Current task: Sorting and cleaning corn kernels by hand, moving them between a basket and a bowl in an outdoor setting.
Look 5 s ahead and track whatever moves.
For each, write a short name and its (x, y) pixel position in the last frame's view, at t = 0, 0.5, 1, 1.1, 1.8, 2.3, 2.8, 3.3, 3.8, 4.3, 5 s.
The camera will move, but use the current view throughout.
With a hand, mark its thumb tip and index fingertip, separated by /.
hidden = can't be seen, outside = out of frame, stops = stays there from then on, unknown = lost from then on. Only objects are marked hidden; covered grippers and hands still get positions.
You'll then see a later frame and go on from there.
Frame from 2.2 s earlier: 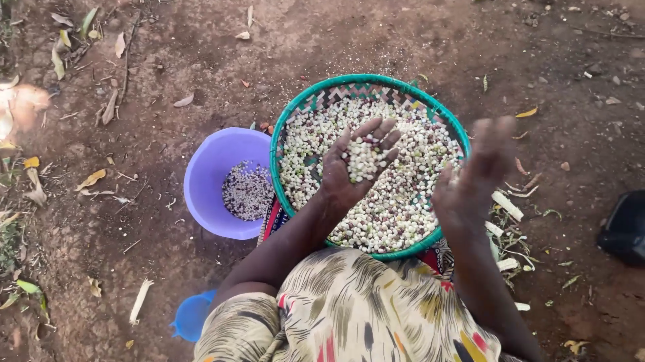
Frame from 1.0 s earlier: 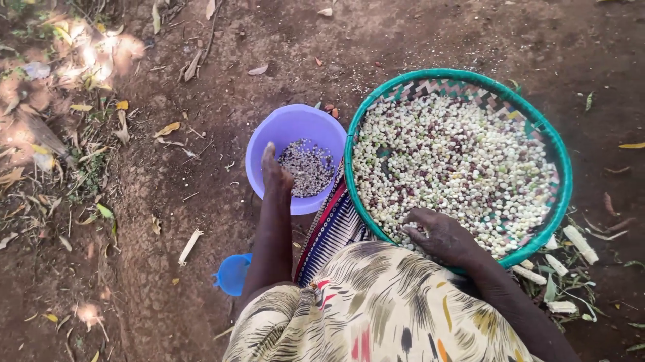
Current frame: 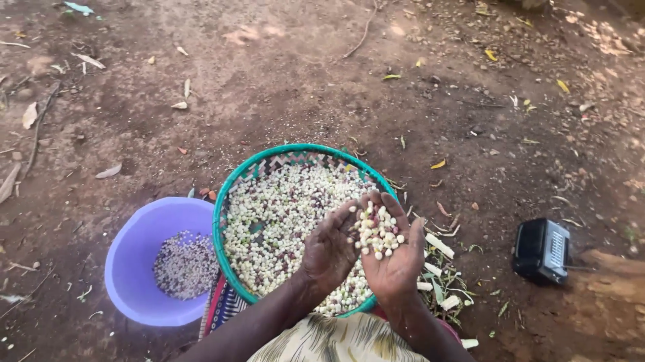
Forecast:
handful of corn kernels: (377, 231) (343, 239) (334, 237) (332, 235) (334, 233) (260, 232) (187, 278) hidden hidden hidden hidden
handful of corn kernels: hidden hidden hidden hidden hidden hidden hidden hidden (321, 253) (363, 215) (347, 223)
left hand: (331, 213)/(357, 199) (324, 213)/(350, 198) (319, 211)/(349, 193) (320, 211)/(348, 192) (315, 210)/(345, 191) (232, 212)/(255, 186) (153, 268)/(159, 263) (257, 219)/(247, 199) (277, 213)/(273, 197) (317, 190)/(327, 178) (325, 208)/(348, 194)
right hand: (423, 222)/(387, 195) (428, 242)/(401, 195) (334, 253)/(342, 214) (326, 268)/(331, 222) (347, 269)/(339, 228) (349, 251)/(350, 238) (315, 259)/(309, 245) (300, 295)/(302, 273) (314, 257)/(310, 254) (376, 199)/(363, 192) (411, 218)/(382, 179)

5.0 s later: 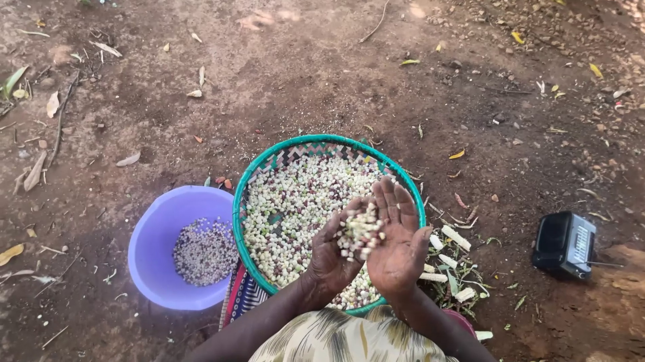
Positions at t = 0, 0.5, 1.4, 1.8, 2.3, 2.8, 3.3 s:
handful of corn kernels: (360, 231) (342, 223) (366, 225) (376, 224) (351, 236) (345, 234) (342, 234)
left hand: (336, 214)/(360, 199) (319, 210)/(342, 191) (322, 217)/(330, 186) (330, 218)/(350, 201) (327, 215)/(354, 200) stops
right hand: (429, 231)/(399, 188) (388, 212)/(376, 191) (388, 209)/(368, 194) (421, 218)/(393, 187) (426, 236)/(402, 188) (379, 223)/(378, 203) (337, 268)/(347, 217)

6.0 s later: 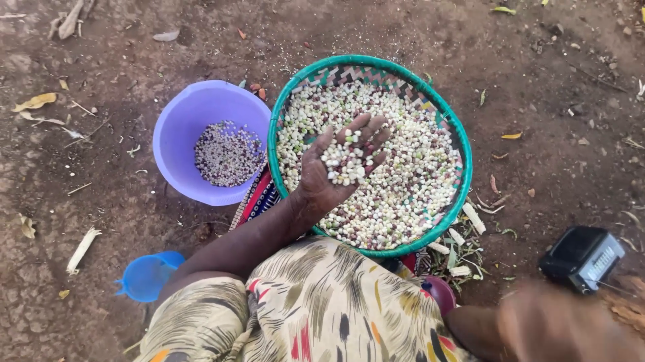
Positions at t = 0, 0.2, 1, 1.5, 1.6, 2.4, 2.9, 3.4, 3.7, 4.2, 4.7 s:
handful of corn kernels: (345, 160) (304, 159) (217, 152) hidden hidden hidden hidden hidden hidden hidden hidden
handful of corn kernels: hidden hidden hidden hidden hidden (426, 176) (433, 176) (399, 179) (392, 172) (387, 164) (395, 179)
left hand: (327, 126)/(365, 112) (276, 127)/(312, 107) (204, 122)/(192, 115) (382, 136)/(390, 107) (414, 139)/(425, 112) (392, 151)/(415, 144) (390, 150)/(421, 143) (384, 148)/(416, 142) (376, 142)/(409, 133) (372, 145)/(394, 125) (384, 152)/(406, 123)
right hand: (601, 309)/(591, 292) (417, 183)/(425, 151) (357, 218)/(370, 193) (348, 241)/(340, 219) (349, 239)/(341, 220) (452, 169)/(441, 158) (520, 186)/(493, 138) (472, 179)/(482, 142) (440, 172)/(447, 154) (420, 173)/(405, 152) (416, 169)/(402, 154)

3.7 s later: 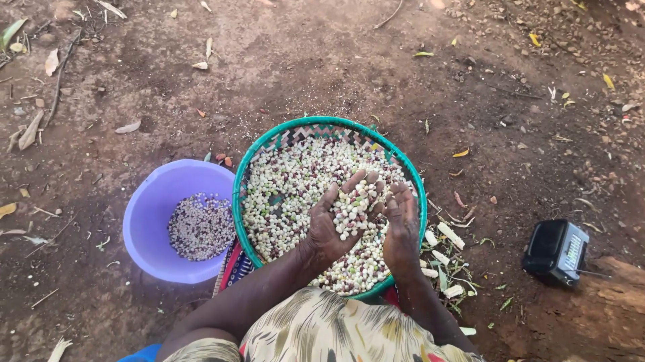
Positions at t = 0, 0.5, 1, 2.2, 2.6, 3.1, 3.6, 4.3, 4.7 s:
handful of corn kernels: (353, 209) (346, 203) (361, 213) (354, 206) (284, 200) (175, 239) hidden hidden hidden
left hand: (332, 184)/(361, 171) (327, 188)/(346, 167) (337, 195)/(353, 165) (335, 183)/(361, 172) (260, 183)/(282, 164) (147, 239)/(164, 223) (253, 206)/(250, 189) (321, 260)/(325, 236) (327, 275)/(327, 239)
right hand: (395, 202)/(400, 184) (382, 204)/(365, 187) (379, 201)/(363, 189) (411, 192)/(402, 176) (368, 211)/(366, 201) (350, 219)/(346, 211) (350, 219)/(349, 217) (497, 223)/(526, 202) (374, 266)/(376, 236)

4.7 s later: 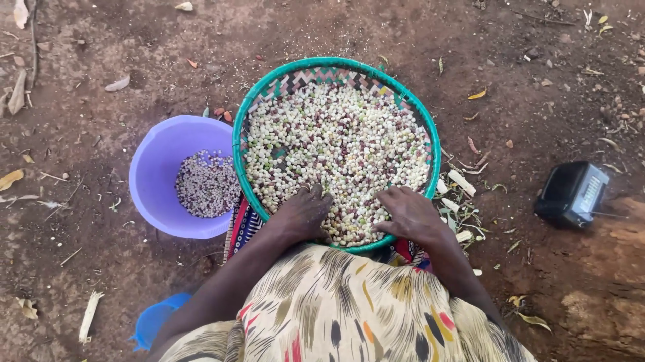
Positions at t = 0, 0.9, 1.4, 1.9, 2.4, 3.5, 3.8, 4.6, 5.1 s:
handful of corn kernels: hidden hidden (406, 157) (391, 164) (362, 162) (400, 166) (405, 163) (400, 168) (370, 170)
left hand: (327, 239)/(326, 203) (377, 190)/(386, 170) (357, 139)/(379, 126) (355, 139)/(386, 131) (339, 136)/(366, 123) (342, 150)/(372, 138) (343, 151)/(374, 139) (349, 156)/(374, 140) (349, 152)/(374, 138)
right hand: (376, 228)/(377, 197) (373, 150)/(374, 164) (441, 144)/(419, 131) (477, 173)/(447, 122) (406, 152)/(407, 132) (433, 152)/(414, 131) (455, 154)/(424, 128) (464, 158)/(428, 125) (474, 169)/(431, 123)

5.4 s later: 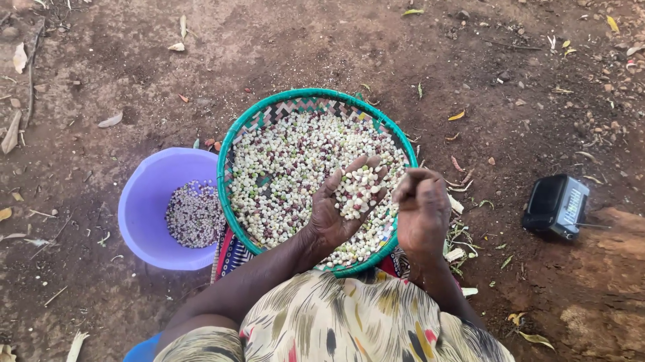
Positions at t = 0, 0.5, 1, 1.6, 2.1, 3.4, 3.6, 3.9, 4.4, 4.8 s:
handful of corn kernels: (358, 191) (345, 188) (347, 177) (367, 199) (395, 194) (352, 199) stops
left hand: (336, 171)/(361, 156) (326, 166)/(351, 151) (325, 164)/(352, 142) (334, 182)/(356, 140) (340, 180)/(365, 166) (329, 175)/(356, 160) (331, 174)/(358, 159) (330, 175)/(358, 160) (332, 176)/(360, 162) (335, 178)/(362, 165)
right hand: (430, 184)/(410, 169) (360, 213)/(356, 194) (388, 178)/(368, 160) (389, 182)/(373, 164) (427, 177)/(406, 154) (399, 193)/(393, 184) (369, 209)/(367, 199) (362, 211)/(353, 198) (361, 209)/(353, 203) (360, 210)/(355, 207)

